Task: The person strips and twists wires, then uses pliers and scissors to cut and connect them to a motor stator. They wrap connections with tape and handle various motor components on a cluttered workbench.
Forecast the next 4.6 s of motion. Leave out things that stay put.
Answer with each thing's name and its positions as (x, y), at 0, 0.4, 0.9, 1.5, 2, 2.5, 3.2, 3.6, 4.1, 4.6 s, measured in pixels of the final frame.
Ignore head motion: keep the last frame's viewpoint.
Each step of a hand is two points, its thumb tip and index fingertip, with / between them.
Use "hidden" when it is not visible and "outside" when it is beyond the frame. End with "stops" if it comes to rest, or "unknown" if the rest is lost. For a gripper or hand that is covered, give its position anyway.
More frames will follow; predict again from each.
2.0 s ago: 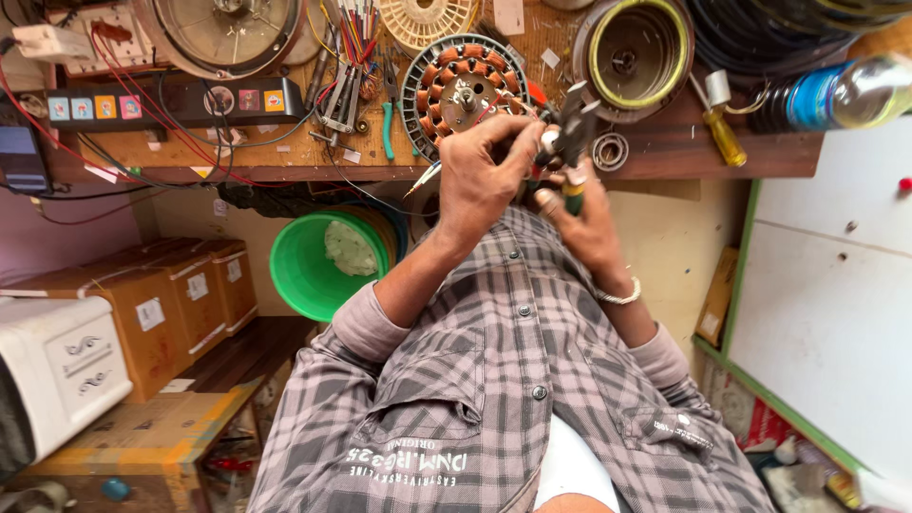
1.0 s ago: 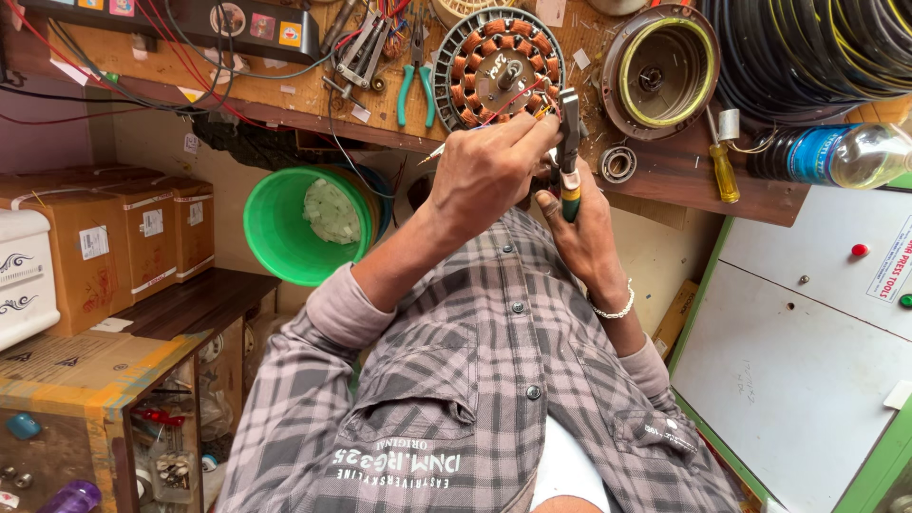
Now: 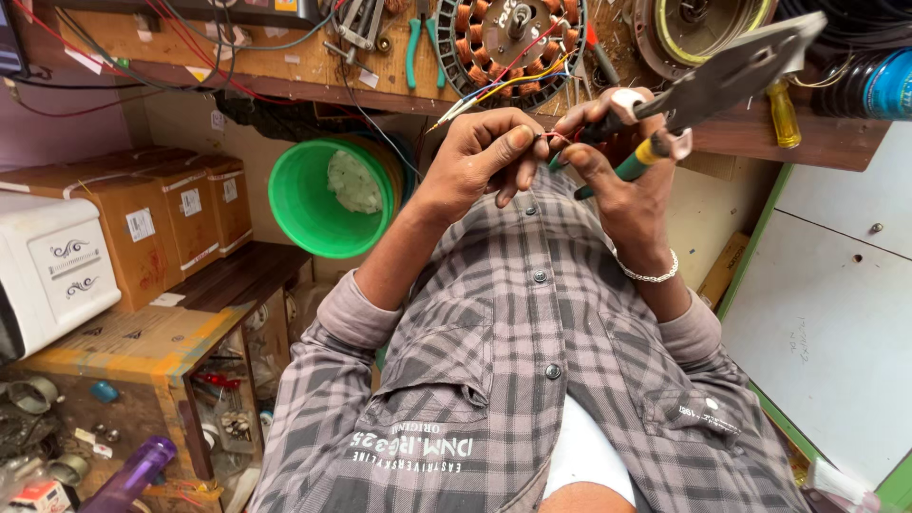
green-handled cutting pliers: (681, 103) (677, 126) (617, 57) (606, 50) stops
thin black wire with stripped copper ends: (553, 137) (565, 155) (549, 131) (557, 125) (542, 145) (511, 170) (487, 181) (462, 184) (429, 187) (428, 177)
left hand: (524, 129)/(541, 149) (552, 163)/(557, 159) (548, 152)/(548, 142) (560, 129)/(557, 113) (546, 149)/(546, 121) (505, 159)/(493, 156) (483, 179)/(470, 171) (455, 195)/(453, 174) (417, 195)/(432, 189) (418, 180)/(420, 171)
right hand: (569, 147)/(599, 115) (570, 143)/(599, 127) (605, 90)/(638, 50) (560, 125)/(561, 115) (548, 158)/(557, 149) (513, 187)/(522, 180) (494, 187)/(492, 163) (471, 189)/(479, 167) (430, 199)/(428, 184) (430, 168)/(435, 161)

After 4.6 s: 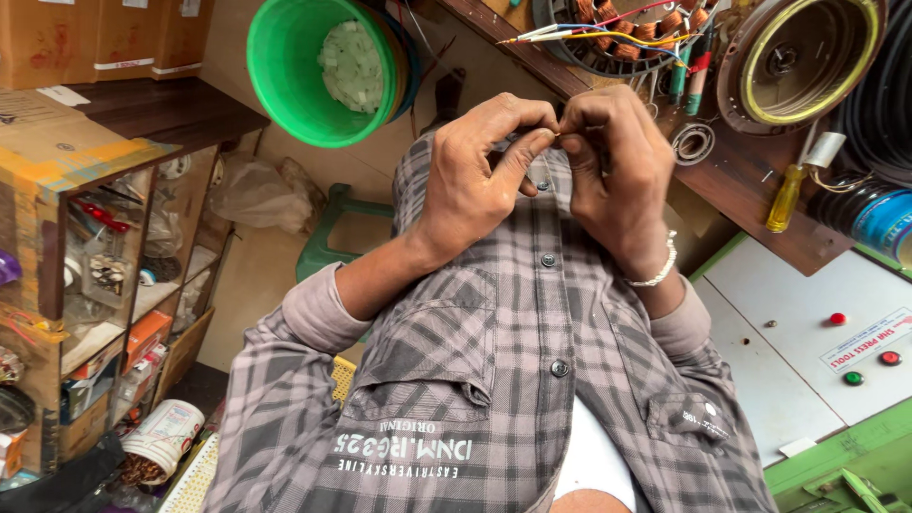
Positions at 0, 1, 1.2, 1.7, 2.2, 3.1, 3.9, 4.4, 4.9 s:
thin black wire with stripped copper ends: (557, 134) (570, 139) (574, 138) (582, 149) (578, 139) (559, 145) (569, 154) (568, 147) (559, 152)
left hand: (546, 133)/(554, 123) (562, 146)/(560, 135) (566, 145)/(562, 132) (570, 149)/(573, 138) (555, 143)/(557, 133) (539, 133)/(547, 120) (564, 146)/(561, 138) (556, 145)/(562, 139) (538, 171)/(547, 151)
right hand: (559, 124)/(575, 119) (563, 141)/(588, 122) (575, 135)/(591, 131) (589, 147)/(606, 141) (614, 154)/(624, 104) (566, 137)/(555, 138) (566, 158)/(563, 154) (558, 152)/(586, 152) (548, 151)/(577, 144)

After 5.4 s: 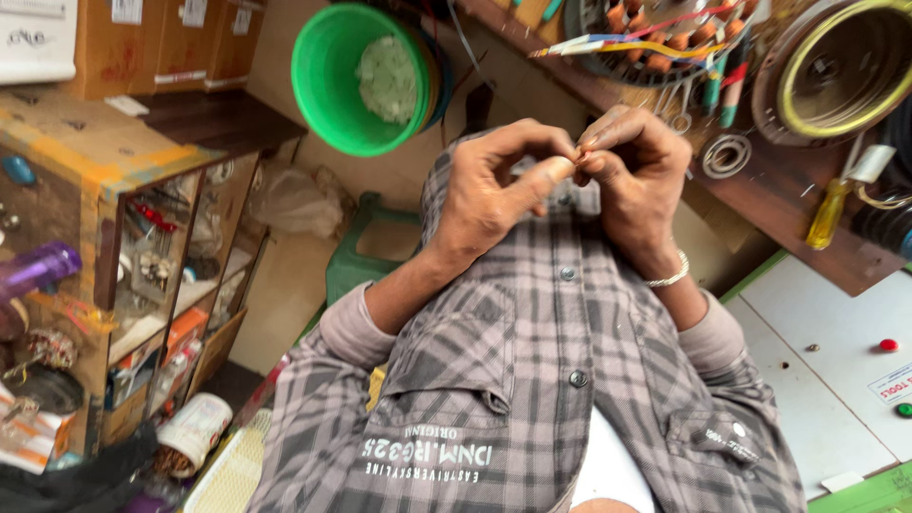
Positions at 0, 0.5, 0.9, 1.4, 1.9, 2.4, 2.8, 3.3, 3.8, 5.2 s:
thin black wire with stripped copper ends: (580, 160) (574, 153) (578, 164) (570, 163) (577, 160) (560, 153) (556, 168) (533, 126) (570, 145) (721, 180)
small steel scissors: (677, 104) (677, 104) (677, 104) (677, 104) (677, 104) (677, 104) (677, 104) (677, 104) hidden (751, 231)
left hand: (560, 165)/(572, 154) (555, 164)/(565, 150) (562, 170)/(570, 160) (558, 160)/(563, 148) (570, 151)/(574, 152) (550, 152)/(550, 140) (548, 163)/(560, 164) (507, 120)/(511, 123) (557, 135)/(569, 139) (713, 175)/(721, 170)
right hand: (589, 158)/(595, 149) (570, 152)/(592, 143) (569, 168)/(597, 154) (574, 169)/(584, 162) (584, 155)/(591, 152) (562, 149)/(574, 143) (547, 162)/(567, 146) (674, 116)/(688, 99) (670, 103)/(716, 60) (722, 220)/(764, 206)

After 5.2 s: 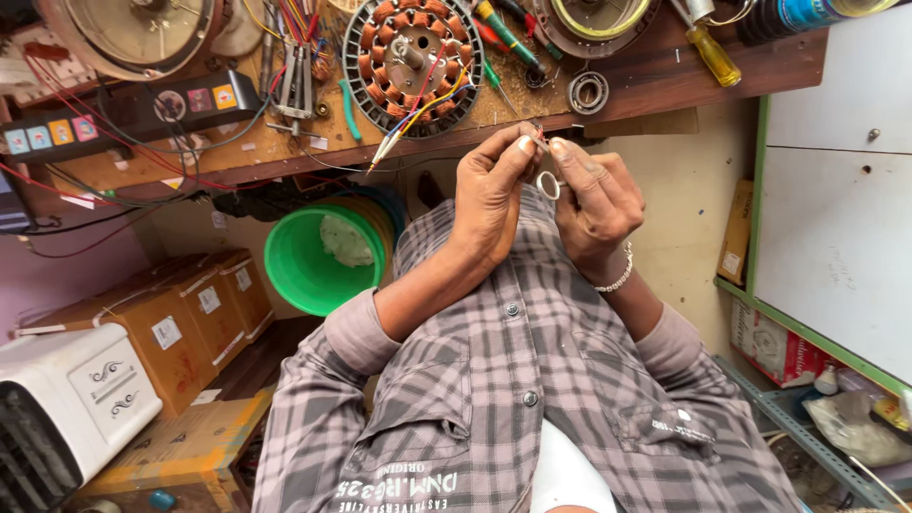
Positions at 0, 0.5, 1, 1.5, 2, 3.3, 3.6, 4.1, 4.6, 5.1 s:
thin black wire with stripped copper ends: (540, 140) (516, 153) (437, 184) (529, 160) (523, 175) (481, 189) (492, 185) (488, 182) (485, 180) (485, 193)
small steel scissors: (549, 171) (635, 163) (549, 88) (569, 145) (586, 170) (557, 161) (559, 170) (545, 175) (552, 174) (555, 178)
left hand: (529, 142)/(536, 132) (499, 135)/(509, 137) (417, 184)/(429, 207) (497, 175)/(492, 153) (506, 179)/(510, 165) (467, 184)/(477, 187) (480, 185)/(474, 176) (472, 210)/(456, 176) (458, 189)/(451, 169) (467, 197)/(471, 183)
right hand: (561, 166)/(560, 142) (628, 148)/(629, 132) (525, 103)/(535, 73) (557, 136)/(557, 132) (528, 173)/(545, 171) (495, 179)/(494, 175) (502, 176)/(504, 176) (507, 171)/(504, 181) (505, 167)/(510, 182) (495, 185)/(505, 183)

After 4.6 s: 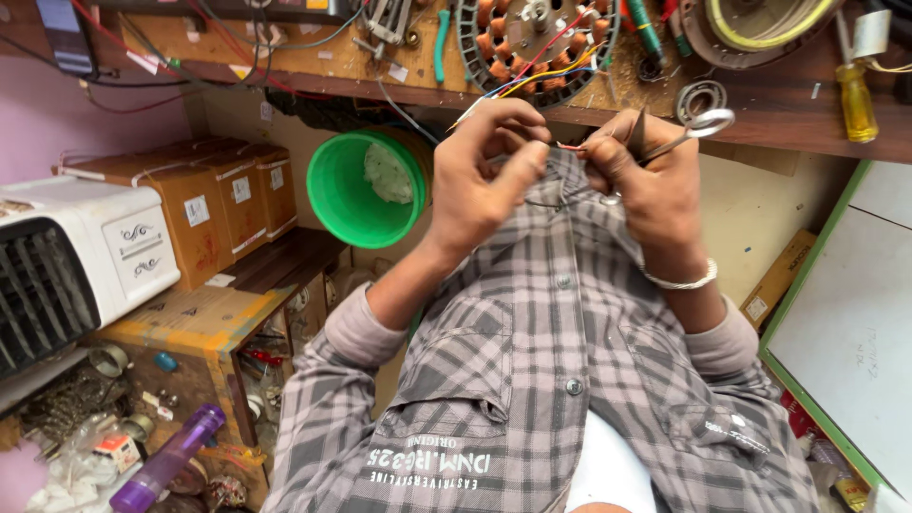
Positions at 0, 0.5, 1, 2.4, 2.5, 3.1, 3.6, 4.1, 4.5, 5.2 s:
thin black wire with stripped copper ends: (567, 147) (561, 160) (543, 164) (521, 172) (515, 174) (542, 141) (531, 163) (521, 179) (555, 158) (527, 163)
small steel scissors: (641, 160) (645, 165) (625, 184) (576, 225) (567, 227) (596, 144) (604, 183) (582, 204) (618, 162) (586, 197)
left hand: (536, 149)/(535, 124) (541, 160)/(549, 146) (520, 169)/(536, 149) (511, 171)/(527, 161) (505, 172)/(520, 164) (504, 163)/(523, 129) (508, 163)/(528, 155) (502, 177)/(517, 172) (504, 178)/(529, 155) (504, 169)/(522, 158)
right hand: (593, 138)/(590, 156) (576, 155)/(585, 156) (555, 166)/(575, 163) (520, 175)/(539, 167) (512, 177)/(528, 171) (567, 147)/(572, 133) (535, 167)/(558, 148) (517, 175)/(546, 161) (555, 155)/(576, 135) (523, 162)/(552, 150)

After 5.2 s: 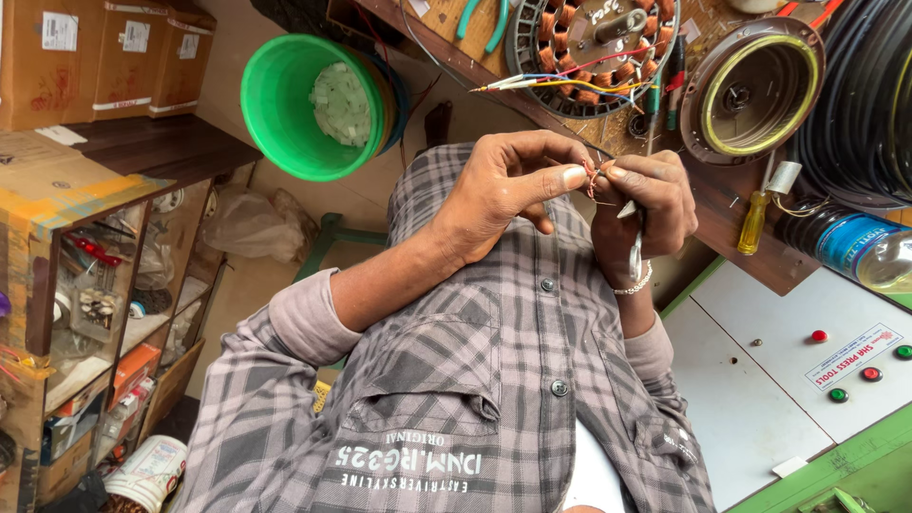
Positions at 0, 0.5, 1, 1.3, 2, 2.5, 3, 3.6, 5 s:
thin black wire with stripped copper ends: (593, 177) (586, 160) (589, 165) (625, 174) (595, 158) (616, 160) (600, 134) (588, 143) (572, 175)
small steel scissors: (636, 231) (632, 220) (616, 212) (652, 180) (638, 188) (653, 174) (656, 184) (628, 185) (630, 200)
left hand: (573, 173)/(587, 169) (569, 169)/(570, 153) (579, 178)/(578, 151) (585, 143)/(589, 124) (594, 163)/(590, 142) (601, 173)/(623, 122) (583, 112)/(593, 111) (525, 127)/(531, 118) (556, 168)/(557, 156)
right hand: (588, 173)/(621, 174) (577, 169)/(601, 160) (569, 172)/(603, 171) (651, 157)/(642, 156) (592, 160)/(594, 158) (639, 150)/(630, 147) (639, 187)/(637, 145) (609, 166)/(600, 158) (560, 195)/(573, 173)

